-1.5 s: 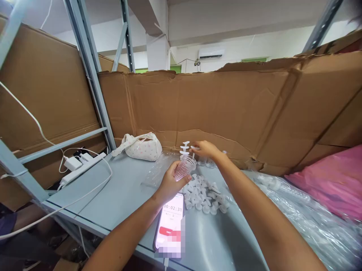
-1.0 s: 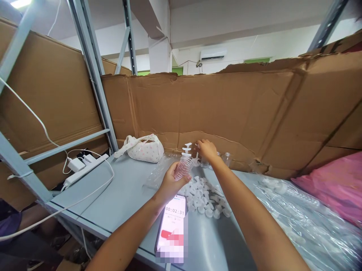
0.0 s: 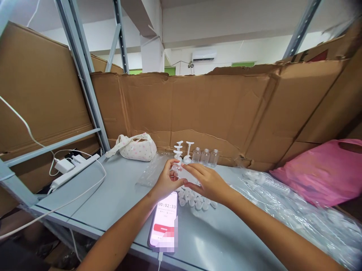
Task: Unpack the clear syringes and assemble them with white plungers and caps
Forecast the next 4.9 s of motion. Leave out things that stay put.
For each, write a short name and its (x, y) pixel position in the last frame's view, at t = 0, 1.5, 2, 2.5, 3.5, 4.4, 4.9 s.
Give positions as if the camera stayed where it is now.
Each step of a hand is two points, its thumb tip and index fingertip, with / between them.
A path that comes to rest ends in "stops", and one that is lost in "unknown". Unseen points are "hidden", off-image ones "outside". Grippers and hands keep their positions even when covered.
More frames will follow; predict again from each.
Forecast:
clear syringe barrel: (186, 174) (225, 159) stops
clear plastic syringe bag: (257, 202) (257, 202) (257, 202) (250, 184) (237, 152) (178, 157) (176, 157)
clear syringe with white plunger: hidden (251, 200) (251, 200) (251, 200) (232, 158) (180, 166) (179, 166)
small bunch of white nozzle caps: hidden (291, 248) (291, 248) (291, 248) (291, 248) (283, 246) (228, 215)
left hand: (187, 180)/(180, 163) (183, 174)/(185, 174) (188, 181)/(191, 182) (192, 183)/(195, 185) (201, 196)/(195, 167) (190, 182)/(182, 158) (189, 181)/(182, 161)
right hand: (186, 185)/(179, 169) (249, 161)/(253, 163) unknown

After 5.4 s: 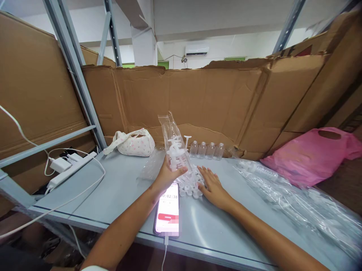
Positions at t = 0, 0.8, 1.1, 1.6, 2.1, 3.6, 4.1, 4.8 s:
clear plastic syringe bag: (176, 149) (186, 152) (190, 160) (195, 157) (205, 165) (209, 161) (209, 156) (209, 161)
clear syringe with white plunger: (179, 159) (186, 155) (194, 160) (199, 159) (205, 162) (201, 160) (199, 155) (202, 160)
left hand: (188, 167)/(178, 149) (191, 168)/(177, 148) (173, 155)/(165, 143) (169, 153)/(163, 146) (188, 171)/(188, 166) (187, 167)/(183, 155) (184, 163)/(179, 149) (190, 168)/(184, 165)
right hand: (197, 182)/(198, 166) (208, 174)/(203, 162) (216, 168)/(209, 162) (222, 160)/(222, 163) (227, 160)/(224, 161) (239, 173)/(230, 158) (244, 166)/(238, 151) (219, 161)/(214, 164)

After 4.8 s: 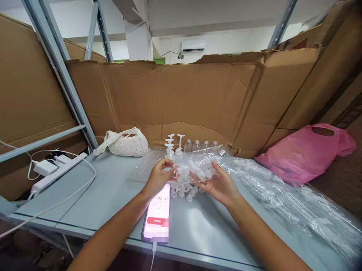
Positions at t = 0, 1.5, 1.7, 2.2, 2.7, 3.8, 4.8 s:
clear plastic syringe bag: (198, 163) (201, 161) (205, 160) (205, 159) (209, 153) (205, 139) (204, 135)
clear syringe with white plunger: (192, 161) (193, 164) (194, 164) (194, 162) (197, 160) (192, 148) (193, 145)
left hand: (179, 169)/(174, 166) (183, 177)/(186, 172) (184, 177)/(187, 173) (187, 182)/(190, 173) (186, 178)/(188, 172) (185, 177)/(185, 173) (186, 179)/(185, 174)
right hand: (210, 161)/(205, 164) (215, 161)/(211, 163) (213, 163)/(209, 157) (210, 163)/(204, 157) (213, 156)/(211, 154) (193, 145)/(191, 140) (193, 141)/(192, 137)

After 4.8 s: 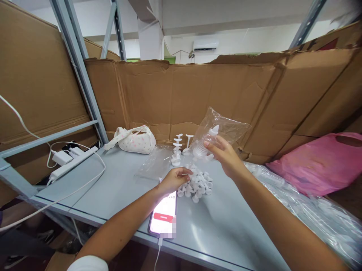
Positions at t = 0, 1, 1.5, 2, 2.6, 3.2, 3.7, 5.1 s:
clear plastic syringe bag: (217, 136) (227, 134) (242, 148) (230, 157) (229, 154) (272, 150) (259, 151) (202, 206)
clear syringe with white plunger: (204, 146) (213, 143) (224, 155) (212, 165) (198, 159) (167, 162) (123, 177) (130, 178)
left hand: (194, 179)/(193, 174) (192, 176)/(190, 175) (188, 172)/(188, 169) (194, 183)/(196, 177) (184, 168)/(187, 169) (153, 172)/(154, 171) (116, 188)/(115, 189) (190, 166)/(188, 176)
right hand: (205, 141)/(203, 137) (217, 141)/(215, 133) (238, 148)/(233, 149) (228, 162)/(219, 156) (231, 162)/(229, 157) (280, 157)/(280, 152) (267, 159)/(267, 155) (211, 173)/(211, 179)

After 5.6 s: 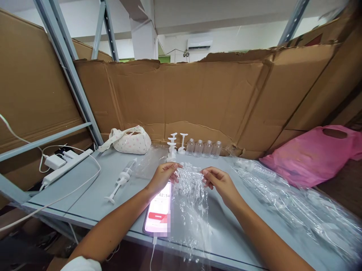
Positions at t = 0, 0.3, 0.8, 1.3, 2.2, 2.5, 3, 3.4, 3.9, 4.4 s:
clear plastic syringe bag: (189, 207) (191, 196) (190, 161) (199, 150) (191, 142) (190, 136) (194, 153) (192, 165) (190, 169) (191, 172)
left hand: (179, 163)/(182, 167) (171, 158)/(174, 158) (177, 165)/(175, 167) (176, 171)/(177, 162) (179, 173)/(184, 169) (179, 172)/(183, 168) (183, 170)/(174, 151) (180, 171)/(180, 156) (185, 177)/(184, 160) (186, 178)/(187, 164)
right hand: (203, 170)/(202, 174) (196, 182)/(198, 187) (206, 172)/(202, 166) (208, 169)/(206, 169) (202, 181)/(195, 168) (206, 176)/(202, 167) (203, 173)/(200, 171) (204, 172)/(208, 155) (201, 176)/(207, 155) (197, 176)/(204, 157)

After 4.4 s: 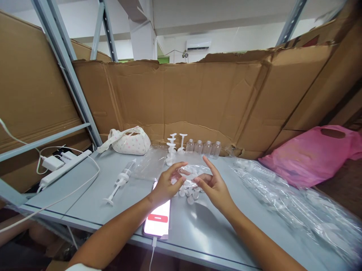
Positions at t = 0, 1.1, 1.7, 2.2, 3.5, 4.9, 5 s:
clear plastic syringe bag: (191, 173) (185, 150) (169, 144) (149, 152) (150, 161) stops
clear syringe with white plunger: (121, 180) (121, 180) (121, 180) (121, 180) (128, 173) (204, 152) (206, 157)
left hand: (186, 179)/(187, 165) (175, 180)/(182, 157) (140, 183)/(143, 182) (145, 185)/(154, 177) (128, 179)/(130, 166) (181, 164)/(183, 157) (189, 173)/(187, 165)
right hand: (197, 177)/(204, 157) (197, 180)/(196, 157) (178, 166)/(179, 143) (158, 169)/(157, 148) (147, 178)/(144, 175) (189, 165)/(191, 159) (191, 165)/(192, 162)

